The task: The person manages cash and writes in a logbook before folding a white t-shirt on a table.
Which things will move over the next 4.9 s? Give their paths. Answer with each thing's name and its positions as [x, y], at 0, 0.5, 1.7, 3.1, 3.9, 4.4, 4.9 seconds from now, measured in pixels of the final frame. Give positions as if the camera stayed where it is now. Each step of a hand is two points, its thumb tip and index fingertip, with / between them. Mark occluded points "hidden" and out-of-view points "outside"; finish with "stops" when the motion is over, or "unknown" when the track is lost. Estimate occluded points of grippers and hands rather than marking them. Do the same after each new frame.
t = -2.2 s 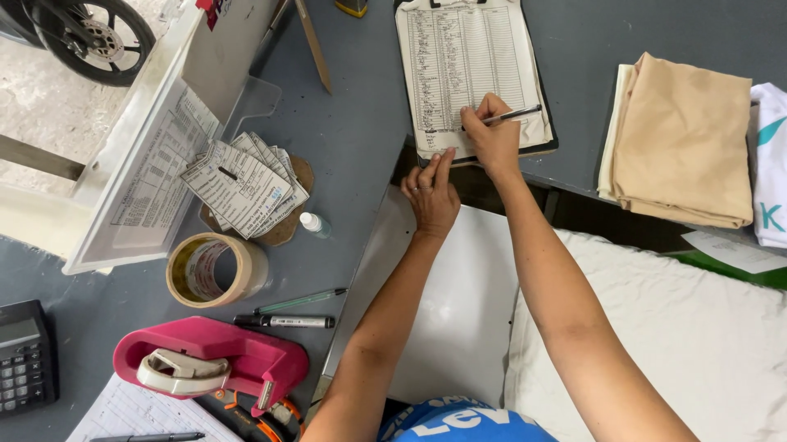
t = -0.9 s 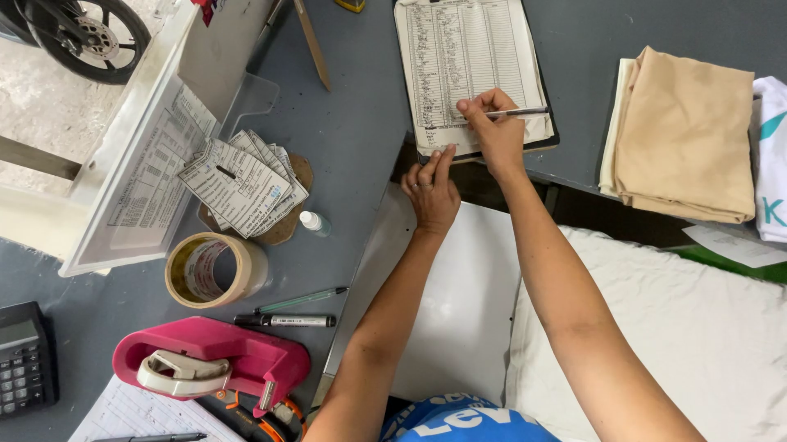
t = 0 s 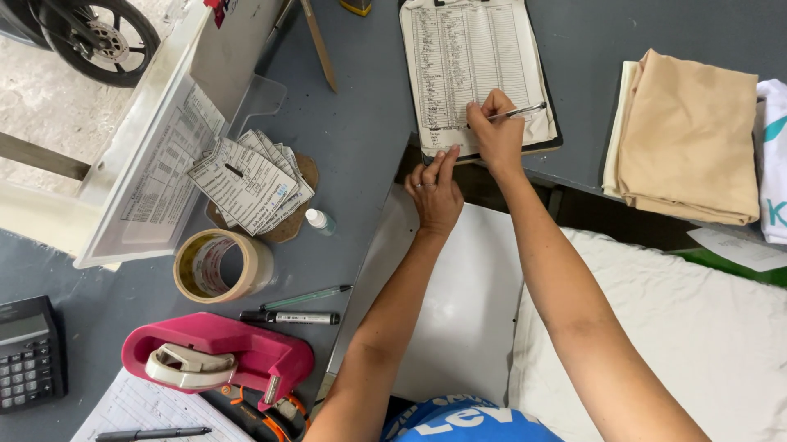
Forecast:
right hand: [470, 102]/[489, 122] [463, 103]/[486, 123] [460, 103]/[481, 123] [465, 106]/[483, 124] [474, 118]/[491, 129] [460, 101]/[479, 113] [469, 103]/[487, 120]

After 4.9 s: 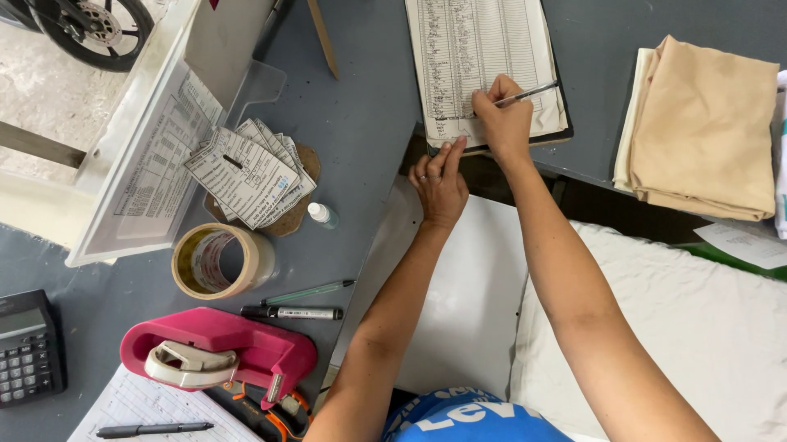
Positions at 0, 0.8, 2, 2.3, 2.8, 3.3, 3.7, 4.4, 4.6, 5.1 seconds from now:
clear ballpoint pen with black tip: [519, 97] [528, 110] [525, 107] [526, 106] [527, 105] [530, 108] [531, 107] [539, 102] [547, 101] [549, 110]
right hand: [476, 91]/[494, 109] [486, 104]/[506, 123] [483, 107]/[502, 127] [484, 107]/[504, 126] [485, 106]/[504, 126] [487, 108]/[507, 126] [489, 107]/[508, 126] [493, 106]/[512, 123] [500, 102]/[516, 118] [504, 94]/[519, 116]

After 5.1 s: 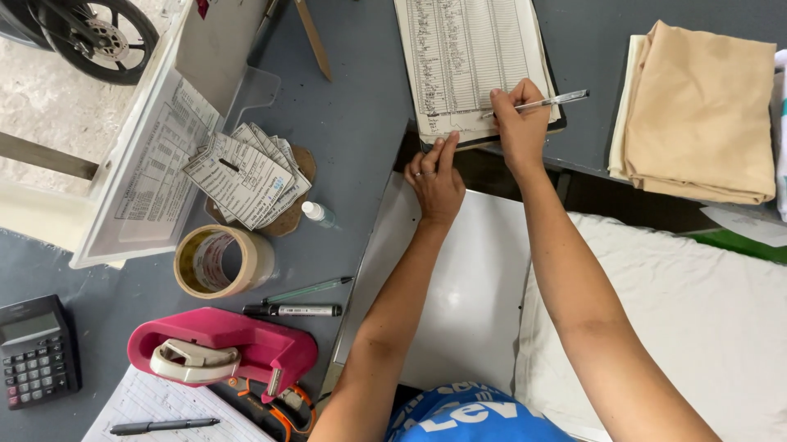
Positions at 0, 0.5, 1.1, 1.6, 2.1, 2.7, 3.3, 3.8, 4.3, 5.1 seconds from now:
clipboard with log sheets: [475, 56] [475, 56] [480, 64] [514, 90] [542, 53] outside outside stops
clear ballpoint pen with black tip: [539, 103] [540, 105] [531, 199] [542, 205] [658, 166] [652, 74] [532, 22] [506, 3] hidden hidden
left hand: [446, 164]/[456, 136] [448, 166]/[457, 137] [416, 145]/[419, 137] [472, 166]/[474, 163] [370, 103]/[394, 86] [481, 77]/[484, 64] [520, 123]/[520, 113] [557, 207]/[555, 191] [678, 369]/[691, 346] [650, 311]/[657, 297]
right hand: [495, 89]/[512, 110] [495, 87]/[511, 107] [505, 152]/[497, 142] [516, 170]/[501, 164] [604, 129]/[604, 121] [640, 29]/[648, 24] [543, 37]/[556, 22] [578, 225]/[607, 201] [687, 392]/[729, 382] [745, 404]/[776, 395]

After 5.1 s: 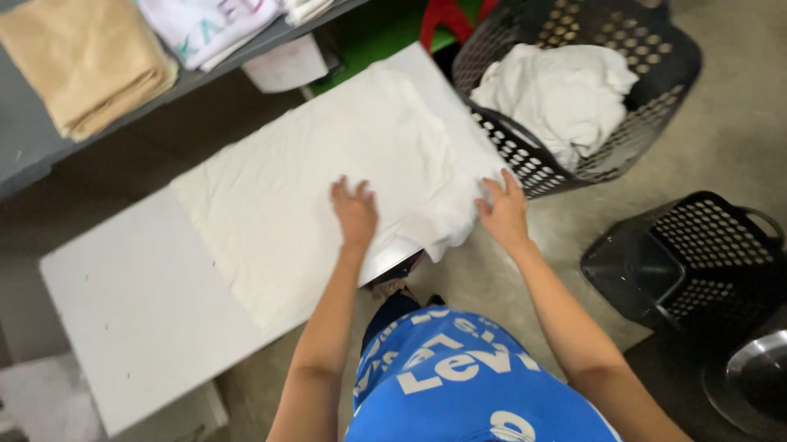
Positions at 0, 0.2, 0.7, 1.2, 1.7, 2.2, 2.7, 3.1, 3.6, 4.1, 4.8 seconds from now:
white t-shirt with small Mickey print: [332, 190] [332, 190] [332, 190] [305, 193] [328, 168] [334, 148] [317, 139] [325, 164] [343, 179] [336, 191] [340, 180]
left hand: [369, 194]/[364, 182] [284, 220]/[275, 211] [261, 312]/[243, 309] [251, 323]/[248, 306] [190, 231]/[209, 235] [243, 245]/[215, 223] [182, 234]/[149, 214] [226, 260]/[198, 253] [249, 273]/[223, 253] [376, 149]/[372, 131] [376, 200]/[374, 189]
right hand: [477, 200]/[484, 178] [471, 174]/[472, 158] [471, 209]/[491, 208] [473, 221]/[456, 211] [450, 95]/[453, 109] [463, 110]/[472, 108] [476, 105]/[478, 101] [475, 159]/[481, 159] [483, 159]/[493, 150] [408, 114]/[419, 110] [469, 152]/[474, 151]

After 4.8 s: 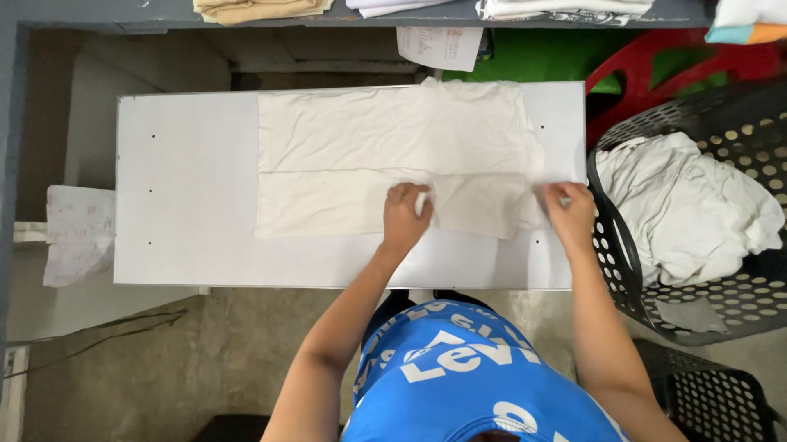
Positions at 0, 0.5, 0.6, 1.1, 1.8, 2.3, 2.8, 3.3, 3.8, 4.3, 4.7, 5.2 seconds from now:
white t-shirt with small Mickey print: [397, 162] [400, 157] [400, 159] [398, 168] [387, 176] [385, 202] [358, 194] [368, 215] [375, 222] [377, 216] [369, 211] [377, 210]
left hand: [428, 203]/[430, 191] [435, 170]/[421, 166] [437, 170]/[423, 165] [438, 198]/[438, 183] [297, 204]/[295, 194] [241, 170]/[249, 152] [209, 165]/[204, 157] [218, 221]/[224, 212] [449, 182]/[432, 176] [425, 178]/[416, 178] [429, 177]/[429, 167] [437, 193]/[440, 176]
right hand: [542, 190]/[547, 189] [521, 167]/[524, 172] [520, 170]/[523, 173] [505, 185]/[509, 177] [519, 172]/[520, 157] [482, 110]/[491, 110] [485, 115]/[494, 100] [507, 197]/[513, 179] [506, 199]/[511, 202] [502, 186]/[505, 185] [501, 188]/[504, 190] [515, 188]/[518, 191]

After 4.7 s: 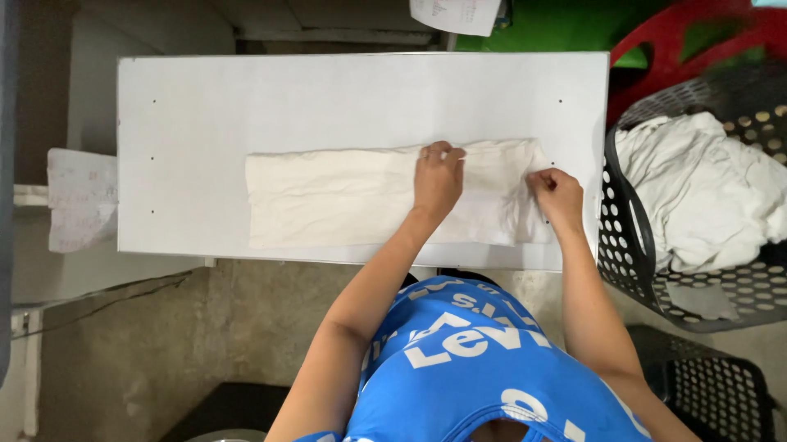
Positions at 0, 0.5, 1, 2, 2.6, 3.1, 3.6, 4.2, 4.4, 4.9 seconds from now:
white t-shirt with small Mickey print: [393, 196] [401, 196] [397, 216] [386, 213] [502, 195] [513, 169] [472, 178] [482, 196] [545, 83] outside
left hand: [459, 164]/[459, 154] [466, 181]/[470, 163] [330, 182]/[323, 166] [265, 191]/[254, 182] [454, 182]/[426, 165] [508, 190]/[507, 154] [444, 244]/[442, 216] [441, 177]/[436, 139] [470, 93]/[463, 11] outside
right hand: [531, 178]/[533, 180] [544, 179]/[547, 182] [533, 183]/[538, 181] [425, 205]/[421, 183] [568, 195]/[564, 180] [564, 161]/[528, 165] [550, 177]/[539, 179] [531, 180]/[528, 152] [626, 94]/[639, 22] outside

